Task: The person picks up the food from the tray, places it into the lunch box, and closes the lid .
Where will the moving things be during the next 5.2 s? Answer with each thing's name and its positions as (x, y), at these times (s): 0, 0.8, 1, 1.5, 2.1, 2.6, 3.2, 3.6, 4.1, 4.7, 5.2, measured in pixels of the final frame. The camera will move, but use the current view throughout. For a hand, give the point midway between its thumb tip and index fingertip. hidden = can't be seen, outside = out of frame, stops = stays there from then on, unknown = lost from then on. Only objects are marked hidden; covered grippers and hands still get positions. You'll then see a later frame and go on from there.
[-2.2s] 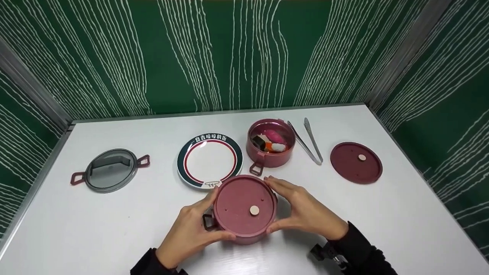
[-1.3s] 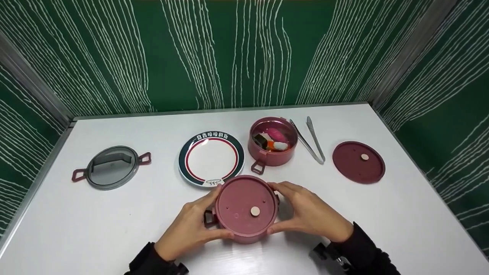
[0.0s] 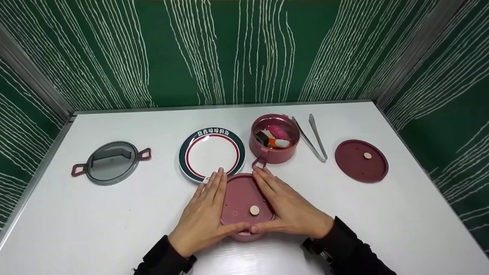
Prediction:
maroon lunch box container: (246, 216) (244, 217) (244, 217) (243, 217) (244, 216) (242, 218) (238, 221) stops
maroon round lid with knob: (245, 204) (244, 205) (244, 205) (243, 205) (244, 205) (242, 206) (238, 208) stops
right hand: (262, 197) (264, 199) (264, 199) (264, 199) (265, 201) (263, 202) (259, 205) (256, 203) (286, 164) (308, 139) (304, 135)

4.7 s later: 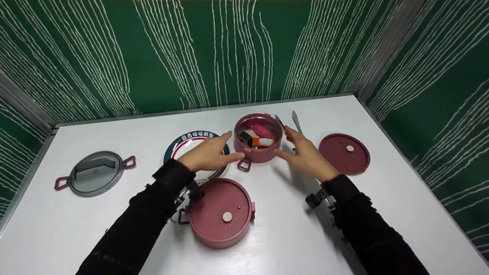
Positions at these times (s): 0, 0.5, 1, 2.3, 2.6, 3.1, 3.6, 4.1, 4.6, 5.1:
maroon lunch box container with steel interior: (258, 137) (258, 138) (260, 145) (262, 162) stops
maroon round lid with knob: (345, 154) (345, 154) (345, 154) (345, 154) (346, 155) (346, 156) (346, 151) (322, 137) (281, 143) (266, 152)
left hand: (247, 141) (252, 138) (252, 147) (249, 143) (239, 146) (217, 155) (217, 157) (227, 151) (246, 144) (257, 152)
right hand: (290, 136) (287, 133) (290, 146) (363, 150) (377, 152) (378, 157) (379, 150) (354, 134) (311, 133) (296, 139)

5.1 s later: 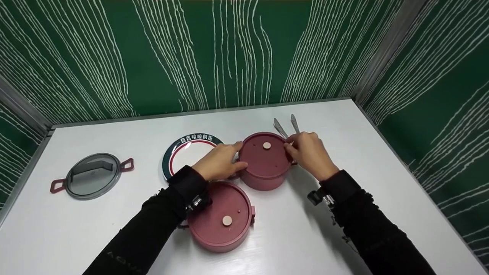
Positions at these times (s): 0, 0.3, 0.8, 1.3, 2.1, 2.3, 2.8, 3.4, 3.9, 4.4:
right hand: (295, 143) (294, 143) (286, 137) (279, 146) (277, 150) (278, 151) unknown

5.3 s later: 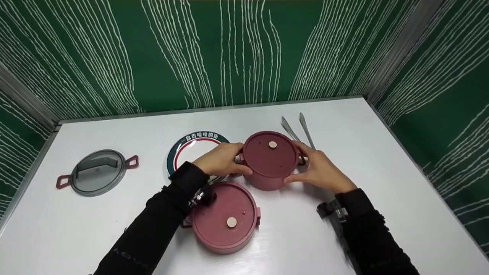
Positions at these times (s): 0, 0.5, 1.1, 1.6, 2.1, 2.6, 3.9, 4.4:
maroon lunch box container: (225, 225) (225, 225) (225, 225) (225, 225) (225, 225) (225, 225) (223, 249) (226, 242)
maroon lunch box container with steel interior: (270, 165) (268, 157) (258, 159) (238, 177) (223, 201) (221, 213) (224, 215) (226, 207)
maroon round lid with knob: (270, 154) (269, 146) (258, 147) (240, 166) (224, 190) (222, 201) (225, 204) (228, 196)
left hand: (261, 161) (261, 146) (243, 148) (226, 167) (209, 193) (208, 203) (215, 217) (218, 214)
right hand: (294, 159) (294, 153) (287, 154) (271, 172) (257, 194) (254, 208) (256, 209) (263, 197)

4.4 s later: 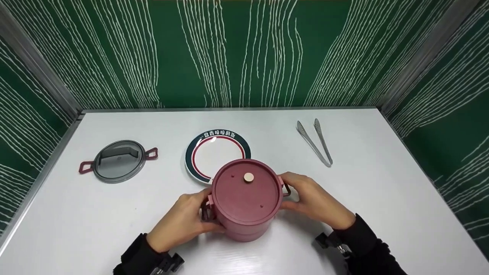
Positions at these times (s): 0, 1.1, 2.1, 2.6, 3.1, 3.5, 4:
left hand: (236, 208) (226, 209) (214, 172) (218, 170) (224, 172) (220, 170) (220, 170)
right hand: (280, 195) (284, 200) (297, 168) (288, 162) (281, 169) stops

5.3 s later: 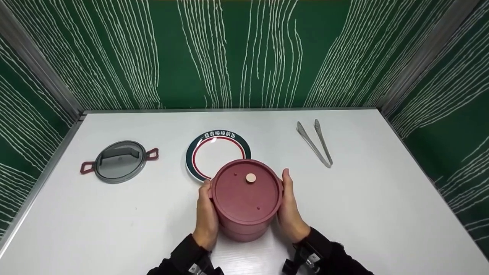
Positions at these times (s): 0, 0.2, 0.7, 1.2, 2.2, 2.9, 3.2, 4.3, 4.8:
left hand: (226, 177) (229, 175) (232, 175) (232, 175) (230, 173) (215, 217) (220, 216) (228, 204) (198, 180)
right hand: (281, 170) (280, 171) (279, 171) (278, 172) (283, 170) (284, 204) (284, 207) (286, 203) (290, 195)

